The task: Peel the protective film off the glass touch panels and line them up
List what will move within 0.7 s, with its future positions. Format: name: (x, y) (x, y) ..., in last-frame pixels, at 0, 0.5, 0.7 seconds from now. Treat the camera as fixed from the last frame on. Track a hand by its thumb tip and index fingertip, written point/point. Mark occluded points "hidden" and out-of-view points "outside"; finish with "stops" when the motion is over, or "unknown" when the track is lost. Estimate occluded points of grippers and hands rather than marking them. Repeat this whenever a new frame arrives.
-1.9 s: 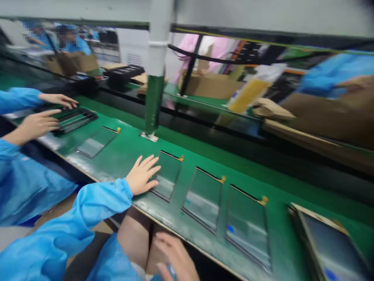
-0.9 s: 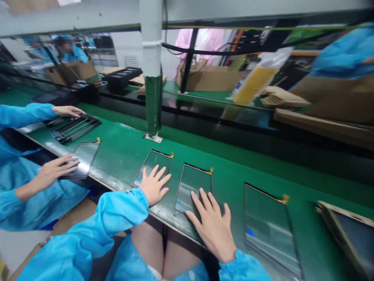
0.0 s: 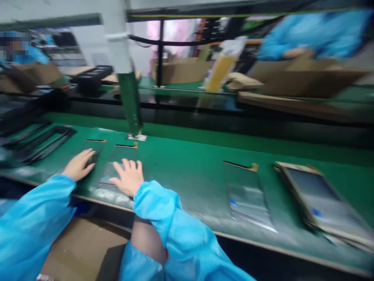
glass touch panel: (89, 156) (102, 151) (108, 148)
glass touch panel: (119, 166) (136, 168) (136, 168)
glass touch panel: (248, 195) (245, 185) (204, 179)
left hand: (95, 163)/(97, 153) (153, 197)/(159, 185) (173, 247)/(191, 247)
right hand: (110, 181)/(116, 166) (242, 196)/(244, 184) (199, 189)/(201, 177)

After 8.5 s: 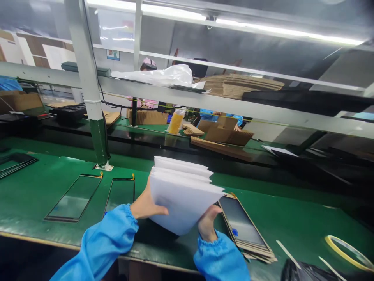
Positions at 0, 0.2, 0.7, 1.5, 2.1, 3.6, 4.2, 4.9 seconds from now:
bunch of white sheets: (182, 197) (183, 191) (180, 192) (191, 180) (193, 178) hidden outside outside
stack of black frames with white separators: (169, 229) (170, 227) (173, 228) (175, 223) (177, 222) (173, 186) (178, 195) (180, 204)
left hand: (170, 208)/(167, 176) (170, 204)/(163, 171) (164, 209)/(153, 168) (168, 222)/(157, 177) (174, 214)/(161, 173) (172, 192)/(163, 185) (173, 195)/(166, 185) (179, 195)/(168, 163)
right hand: (218, 203)/(186, 178) (219, 206)/(186, 180) (192, 175)/(192, 172) (211, 157)/(210, 156) (214, 151)/(212, 149) unknown

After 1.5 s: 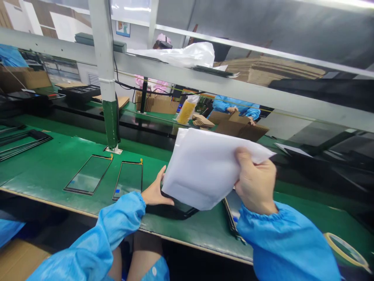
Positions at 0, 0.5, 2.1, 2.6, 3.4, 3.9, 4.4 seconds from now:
bunch of white sheets: (207, 168) (211, 165) hidden outside outside hidden hidden
stack of black frames with white separators: (181, 206) (183, 206) (182, 173) (185, 182) (189, 189) (185, 196) (187, 202)
left hand: (174, 205)/(166, 164) (181, 198)/(169, 161) (180, 179)/(171, 172) (181, 181)/(174, 172) (189, 182)/(180, 151) (183, 182)/(177, 159) (184, 180)/(181, 166)
right hand: (230, 147)/(227, 147) (235, 141)/(231, 139) unknown

